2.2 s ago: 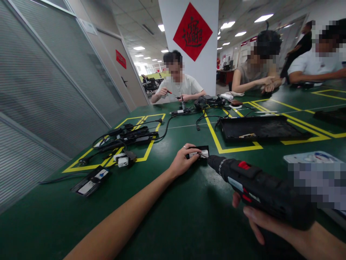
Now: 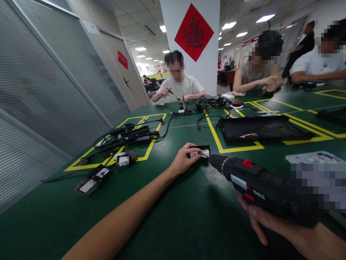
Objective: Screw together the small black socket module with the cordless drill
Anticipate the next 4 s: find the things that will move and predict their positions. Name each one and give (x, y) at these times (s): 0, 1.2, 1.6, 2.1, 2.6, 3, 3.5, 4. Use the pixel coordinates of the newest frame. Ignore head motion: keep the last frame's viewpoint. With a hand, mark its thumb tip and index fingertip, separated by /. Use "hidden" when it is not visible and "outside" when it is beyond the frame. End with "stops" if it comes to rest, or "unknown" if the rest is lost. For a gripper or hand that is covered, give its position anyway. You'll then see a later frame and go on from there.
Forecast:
right hand: (242, 206)/(239, 207) (243, 205)/(238, 207) (242, 201)/(249, 221) (242, 207)/(237, 210) (242, 200)/(245, 219) (243, 207)/(237, 211) (242, 206)/(240, 215) (246, 207)/(262, 237)

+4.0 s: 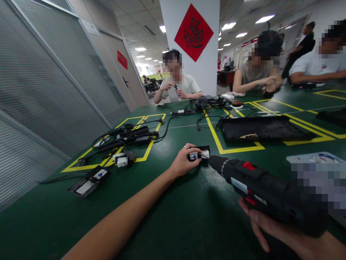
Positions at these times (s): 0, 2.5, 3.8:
right hand: (246, 210)/(263, 242) (240, 207)/(237, 236) (247, 203)/(248, 224)

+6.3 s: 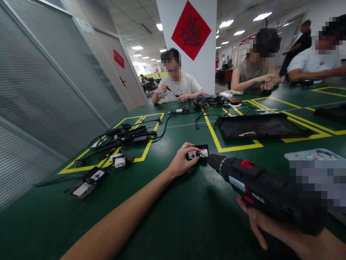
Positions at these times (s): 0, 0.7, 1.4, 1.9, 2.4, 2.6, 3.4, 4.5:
right hand: (241, 208)/(241, 214) (242, 208)/(240, 212) (243, 210)/(237, 215) (243, 202)/(242, 217) (244, 211)/(247, 217) (244, 211)/(245, 217) (242, 210)/(235, 207) (241, 208)/(233, 206)

